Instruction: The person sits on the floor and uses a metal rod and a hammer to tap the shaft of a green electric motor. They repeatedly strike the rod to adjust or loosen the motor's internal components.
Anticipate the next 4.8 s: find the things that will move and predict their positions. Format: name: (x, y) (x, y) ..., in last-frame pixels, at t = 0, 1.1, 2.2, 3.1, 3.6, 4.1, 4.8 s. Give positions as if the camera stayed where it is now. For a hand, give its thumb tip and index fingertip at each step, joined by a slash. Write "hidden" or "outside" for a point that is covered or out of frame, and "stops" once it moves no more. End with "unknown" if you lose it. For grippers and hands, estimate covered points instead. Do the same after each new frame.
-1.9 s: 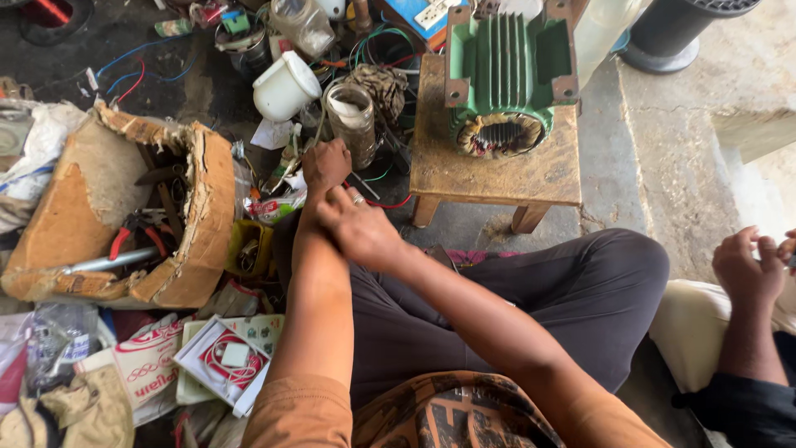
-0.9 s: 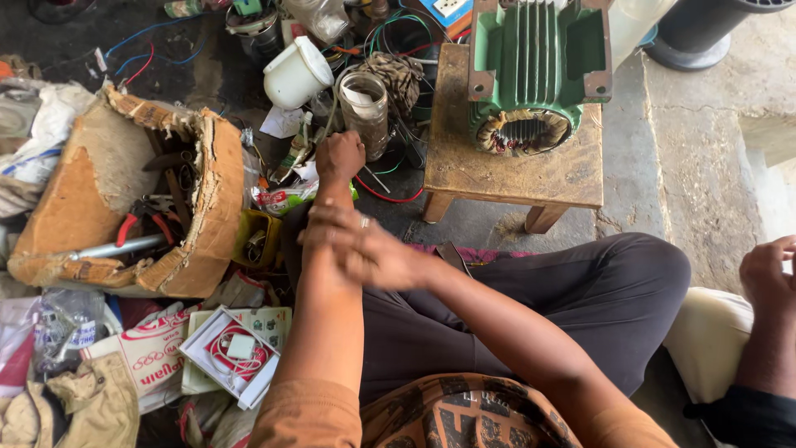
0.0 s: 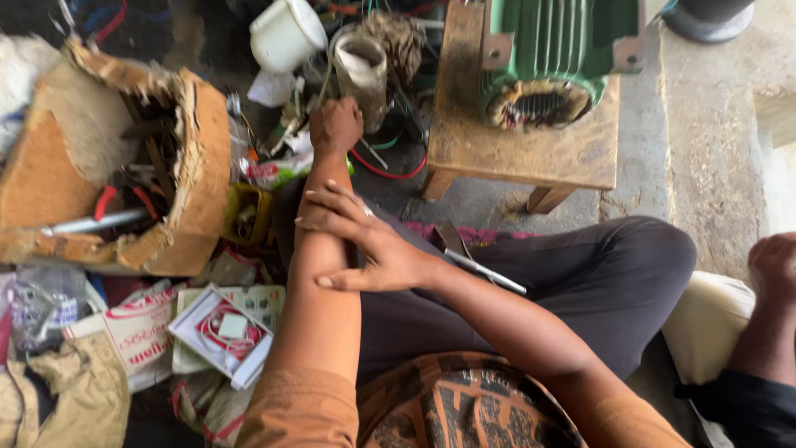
green electric motor housing: (551, 55) (551, 55) (607, 39) (618, 31) (604, 36) (591, 36) (591, 36)
long flat dark metal bar: (455, 245) (455, 245) (455, 245) (455, 245) (516, 297) (544, 302) (618, 277)
short silver metal rod: (485, 273) (485, 273) (485, 273) (490, 262) (494, 275) (492, 262) (610, 274)
left hand: (360, 115)/(354, 118) (461, 75)/(434, 13) (652, 16)/(596, 31) (649, 16)/(609, 14) (624, 16)/outside (473, 243)/(470, 226) (538, 255)/(541, 268)
right hand: (337, 269)/(311, 226) (600, 123)/(592, 114) (637, 84)/(647, 72) (477, 259)/(496, 233) (483, 283)/(486, 263) (491, 279)/(490, 247) (578, 273)/(581, 271)

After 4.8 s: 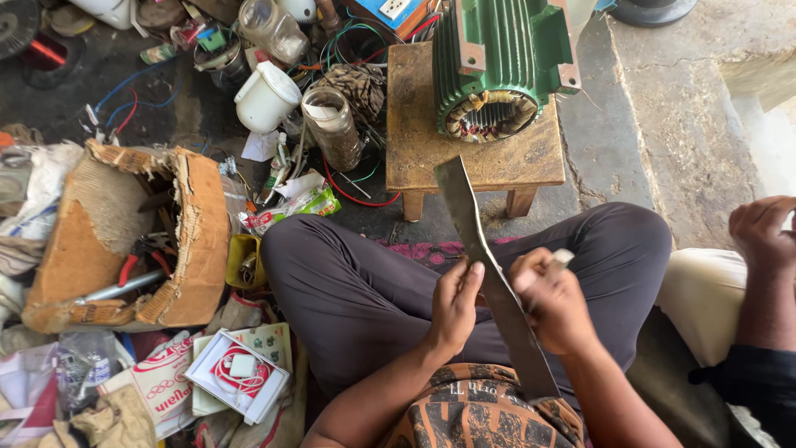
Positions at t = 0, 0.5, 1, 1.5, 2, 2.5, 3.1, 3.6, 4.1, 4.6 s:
long flat dark metal bar: (495, 281) (509, 291) (498, 248) (504, 215) (499, 208) (497, 210) (498, 210) (499, 210) (496, 208) (498, 217)
short silver metal rod: (547, 276) (549, 276) (539, 221) (515, 160) (507, 148) (510, 149) (511, 146) (510, 146) (534, 130) (505, 156)
left hand: (481, 268)/(489, 280) (496, 291)/(514, 303) (491, 259)/(507, 268) (498, 202)/(508, 212) (491, 189)/(503, 202) (489, 190)/(501, 203) (490, 192)/(501, 204) (490, 192)/(501, 204) (489, 191)/(497, 204) (492, 207)/(505, 221)
right hand: (519, 280)/(524, 277) (549, 264)/(538, 245) (544, 227)/(540, 202) (531, 169)/(524, 147) (523, 159)/(515, 136) (525, 161)/(516, 136) (526, 160)/(518, 135) (526, 161)/(518, 136) (552, 140)/(546, 115) (527, 165)/(506, 141)

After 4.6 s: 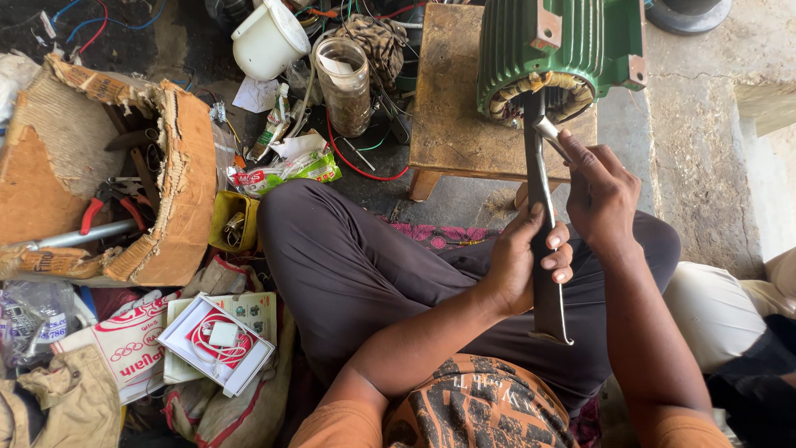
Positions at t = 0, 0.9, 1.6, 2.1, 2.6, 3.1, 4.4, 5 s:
short silver metal rod: (563, 149) (559, 157) (559, 157) (599, 140) (597, 143) (569, 153) (571, 137) (611, 131)
left hand: (535, 203)/(548, 219) (531, 213)/(546, 228) (532, 214)/(544, 230) (532, 215)/(542, 233) (533, 215)/(543, 234) (534, 217)/(544, 235) (537, 207)/(545, 223) (533, 191)/(539, 209)
right hand: (576, 162)/(563, 133) (572, 171)/(558, 143) (572, 174)/(560, 145) (611, 154)/(612, 129) (609, 155)/(610, 132) (582, 165)/(573, 139) (584, 149)/(581, 146) (622, 139)/(622, 125)

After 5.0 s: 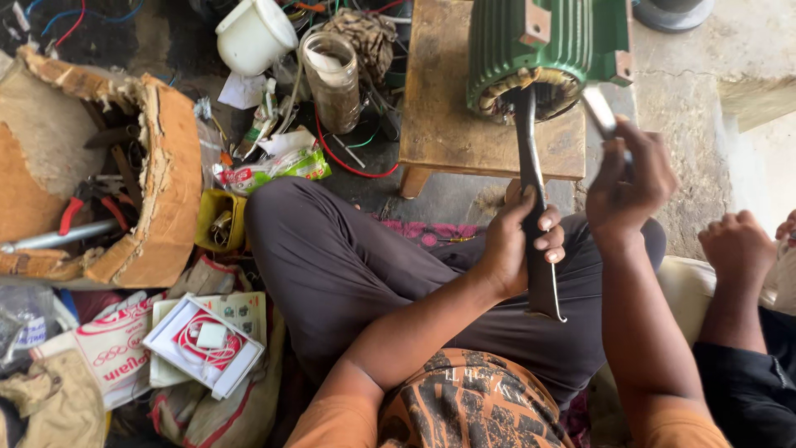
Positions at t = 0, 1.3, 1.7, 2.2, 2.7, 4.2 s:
long flat dark metal bar: (534, 199) (541, 197) (546, 182) (542, 195) (540, 197) (541, 184)
short silver metal rod: (607, 127) (633, 122) (638, 114) (631, 125) (572, 143) (596, 118)
left hand: (529, 187)/(535, 204) (536, 183)/(546, 195) (538, 158)/(548, 176) (537, 177)/(545, 191) (536, 175)/(543, 188) (534, 162)/(544, 177)
right hand: (618, 135)/(618, 121) (629, 141)/(623, 120) (649, 134)/(638, 120) (655, 145)/(648, 123) (607, 147)/(594, 136) (620, 138)/(604, 126)

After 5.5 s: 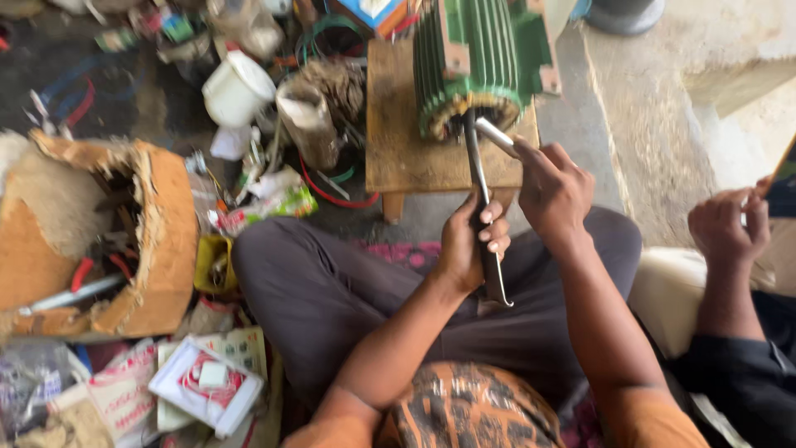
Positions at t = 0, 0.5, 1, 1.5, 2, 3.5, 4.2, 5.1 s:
long flat dark metal bar: (483, 208) (490, 225) (498, 267) (499, 256) (478, 221) (471, 196) stops
short silver metal rod: (506, 143) (538, 211) (518, 237) (516, 249) (524, 218) (477, 123) (476, 122) (495, 121)
left hand: (473, 184)/(481, 211) (481, 216)/(495, 235) (493, 270)/(507, 289) (491, 263)/(508, 280) (469, 214)/(489, 233) (462, 177)/(480, 192) stops
right hand: (523, 157)/(512, 139) (548, 215)/(556, 194) (525, 242)/(530, 219) (517, 250)/(521, 229) (528, 229)/(533, 203) (492, 144)/(481, 119) (497, 142)/(484, 118) (515, 139)/(502, 119)

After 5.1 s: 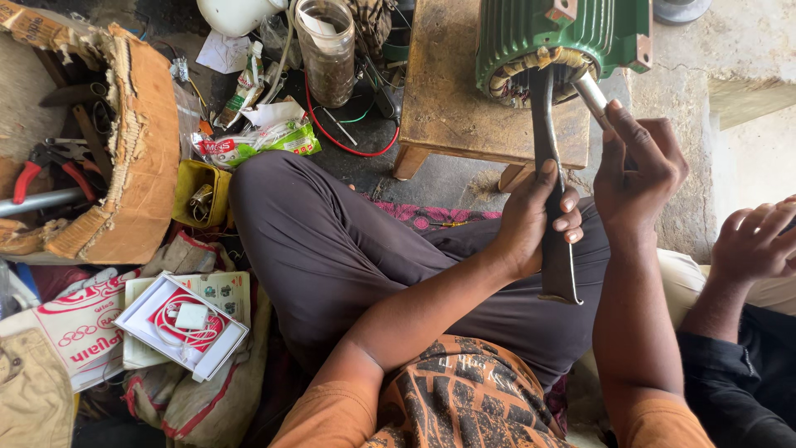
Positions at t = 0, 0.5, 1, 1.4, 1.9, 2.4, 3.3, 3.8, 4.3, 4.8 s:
long flat dark metal bar: (550, 183) (547, 182) (550, 184) (516, 231) (419, 233) (404, 228) (413, 229) (459, 238) (531, 232) (556, 199)
short silver metal rod: (601, 109) (608, 109) (609, 112) (569, 135) (539, 99) (534, 105) (531, 108) (586, 151) (575, 206) (578, 140)
left hand: (548, 162)/(557, 185) (544, 160)/(556, 185) (548, 162)/(558, 186) (521, 244)/(523, 255) (437, 250)/(452, 265) (424, 237)/(433, 243) (430, 240)/(441, 248) (467, 258)/(471, 254) (527, 228)/(540, 256) (544, 166)/(567, 192)
right hand: (614, 134)/(614, 109) (620, 135)/(625, 107) (620, 135)/(625, 110) (570, 173)/(583, 133) (535, 117)/(541, 88) (530, 113)/(537, 75) (529, 115)/(539, 76) (570, 192)/(603, 156) (582, 216)/(592, 196) (591, 158)/(593, 142)

